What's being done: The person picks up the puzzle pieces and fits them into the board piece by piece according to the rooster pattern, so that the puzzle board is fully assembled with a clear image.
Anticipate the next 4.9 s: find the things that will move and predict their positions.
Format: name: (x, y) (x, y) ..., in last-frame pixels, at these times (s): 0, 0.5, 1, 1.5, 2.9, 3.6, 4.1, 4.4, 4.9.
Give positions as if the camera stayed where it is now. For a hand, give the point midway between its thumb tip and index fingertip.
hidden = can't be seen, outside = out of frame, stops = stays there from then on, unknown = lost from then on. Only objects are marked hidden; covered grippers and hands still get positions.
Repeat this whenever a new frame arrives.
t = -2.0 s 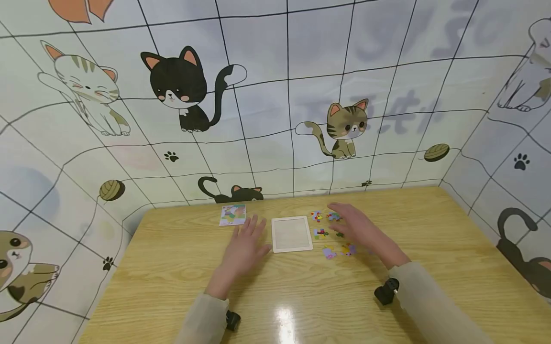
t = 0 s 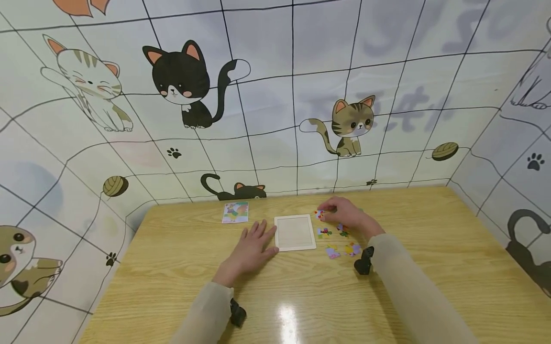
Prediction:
purple, red and yellow corner puzzle piece: (320, 214) (322, 213) (321, 212) (306, 209) (283, 223) stops
right hand: (323, 214) (326, 214) (325, 209) (311, 206) (288, 220) (287, 222) (285, 226) (285, 227) (287, 221)

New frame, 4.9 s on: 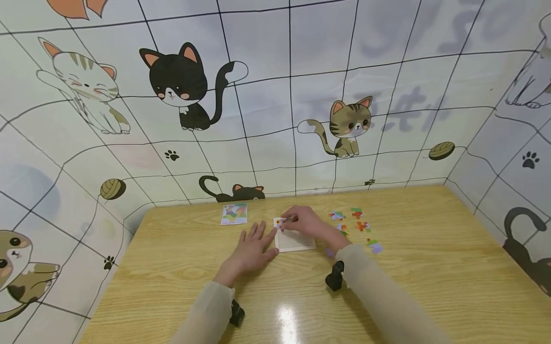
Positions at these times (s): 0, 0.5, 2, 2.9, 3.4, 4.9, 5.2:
lavender and teal edge puzzle piece: (336, 215) hidden (336, 214) (331, 212) (311, 214) (293, 221) (292, 222)
right hand: (286, 222) (326, 208) (338, 215) (334, 213) (313, 213) (294, 222) (293, 222)

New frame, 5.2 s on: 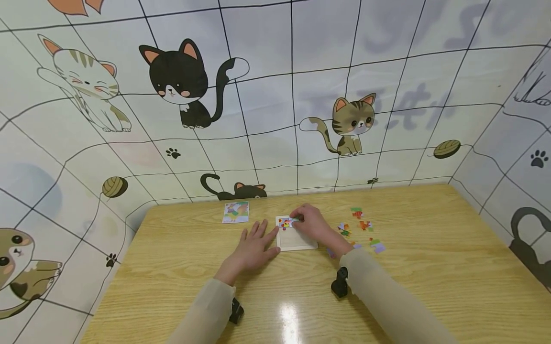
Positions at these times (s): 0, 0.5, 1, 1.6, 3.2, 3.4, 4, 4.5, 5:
right hand: (295, 221) (295, 221) (295, 222) (294, 224) (347, 203) (358, 205) (362, 210) stops

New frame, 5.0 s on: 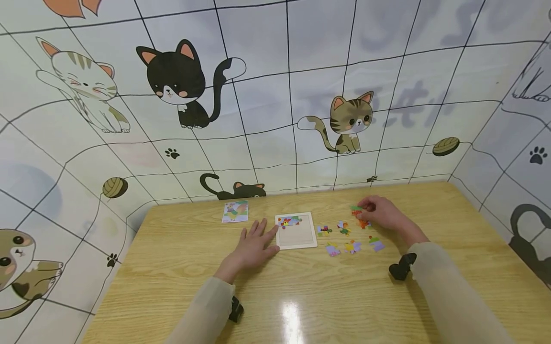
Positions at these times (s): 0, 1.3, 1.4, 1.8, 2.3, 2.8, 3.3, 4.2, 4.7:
green and red corner puzzle piece: (356, 210) (330, 209) (326, 210) (309, 217) (303, 219) stops
right hand: (361, 212) (335, 207) (333, 208) (316, 214) (309, 216) (308, 217) stops

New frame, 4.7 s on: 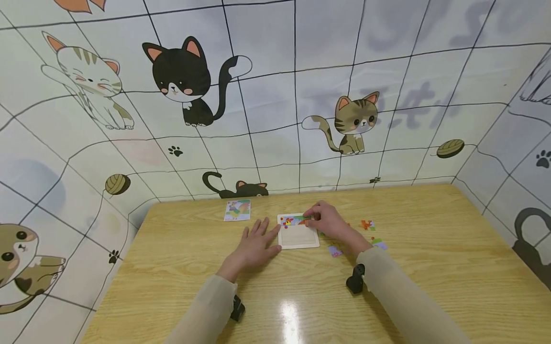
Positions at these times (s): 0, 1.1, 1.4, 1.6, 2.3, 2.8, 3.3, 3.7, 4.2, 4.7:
purple, red and green edge puzzle piece: (326, 231) (326, 231) (326, 231) (326, 231) (327, 229) (327, 230) (307, 230) (290, 229) stops
right hand: (308, 220) (330, 224) (333, 227) (333, 227) (332, 231) (332, 231) (313, 229) (298, 229) (293, 228) (292, 229)

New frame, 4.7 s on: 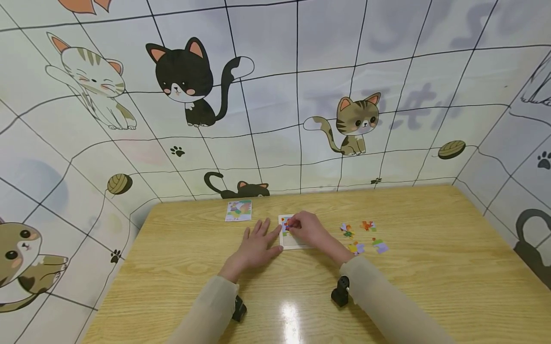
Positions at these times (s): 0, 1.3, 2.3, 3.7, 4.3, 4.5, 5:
lavender, orange and green center puzzle piece: (346, 229) (346, 229) hidden (346, 229) (348, 228) (347, 227) (329, 222)
right hand: (293, 229) (290, 231) (317, 219) (349, 229) (352, 227) (350, 224) (333, 220)

